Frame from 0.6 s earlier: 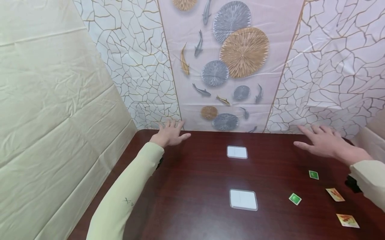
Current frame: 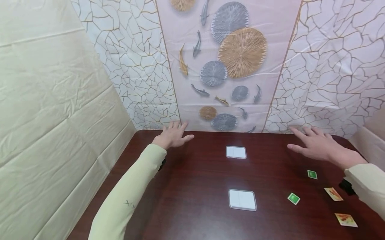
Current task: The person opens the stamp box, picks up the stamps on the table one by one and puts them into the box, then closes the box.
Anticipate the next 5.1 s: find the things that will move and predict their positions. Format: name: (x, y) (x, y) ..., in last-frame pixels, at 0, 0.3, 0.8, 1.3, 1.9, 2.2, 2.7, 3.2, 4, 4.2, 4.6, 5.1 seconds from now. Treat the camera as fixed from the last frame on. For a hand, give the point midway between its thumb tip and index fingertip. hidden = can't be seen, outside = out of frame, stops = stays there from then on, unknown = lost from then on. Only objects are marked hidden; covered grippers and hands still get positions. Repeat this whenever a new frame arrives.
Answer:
left hand: (195, 128) (198, 129) (203, 132) (208, 137) (213, 142) unknown
right hand: (291, 137) (287, 138) (278, 139) (269, 143) (262, 150) (258, 152) (256, 156) (253, 162) (248, 172) (247, 174) (247, 184) (246, 191)

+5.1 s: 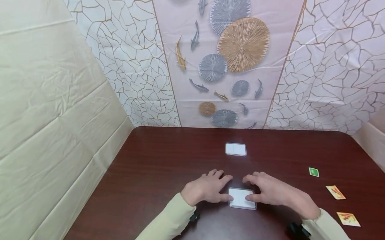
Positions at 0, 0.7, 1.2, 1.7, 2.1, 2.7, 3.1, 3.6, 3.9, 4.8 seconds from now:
clear plastic box lid: (242, 198) (242, 198) (242, 198) (242, 197) (241, 197) (242, 196) (242, 197) (242, 196) (242, 194) (249, 179)
left hand: (236, 186) (237, 198) (237, 198) stops
right hand: (247, 191) (244, 197) (244, 198) (244, 198) (244, 196) (245, 197) (245, 197) (249, 197) (251, 196) (253, 182)

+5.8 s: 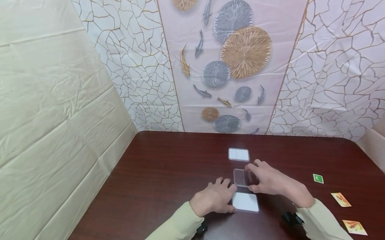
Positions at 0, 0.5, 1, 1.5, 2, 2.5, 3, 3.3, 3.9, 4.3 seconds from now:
left hand: (238, 200) (238, 200) (238, 201) (239, 201) (238, 201) (238, 201) (238, 200) (239, 197) (240, 185) (240, 177)
right hand: (250, 178) (246, 178) (247, 178) (246, 180) (245, 182) (245, 182) (246, 182) (247, 181) (249, 174) (249, 169)

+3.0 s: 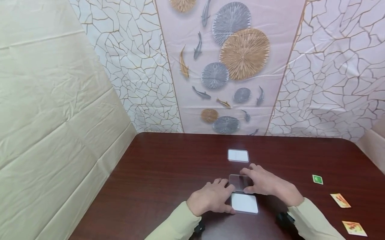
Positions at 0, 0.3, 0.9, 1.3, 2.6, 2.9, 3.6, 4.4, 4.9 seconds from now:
left hand: (237, 201) (238, 198) (240, 186) (240, 178) (236, 158) (234, 155) stops
right hand: (245, 183) (246, 182) (248, 175) (249, 170) (248, 158) (247, 156) (244, 155) (241, 156) (240, 156)

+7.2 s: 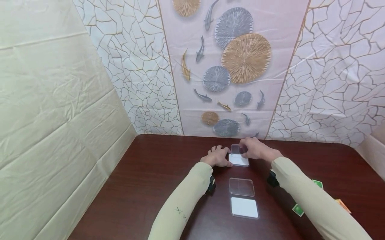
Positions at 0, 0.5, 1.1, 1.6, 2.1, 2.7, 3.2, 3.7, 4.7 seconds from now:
right hand: (244, 152) (244, 150) (242, 148) (241, 148) (242, 149) (243, 148) (246, 147) (251, 149) (267, 159)

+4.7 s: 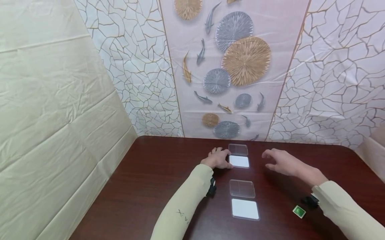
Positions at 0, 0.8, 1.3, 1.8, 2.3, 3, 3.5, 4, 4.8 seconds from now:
right hand: (267, 161) (280, 176) (288, 189) (294, 199) (298, 205) (302, 210) stops

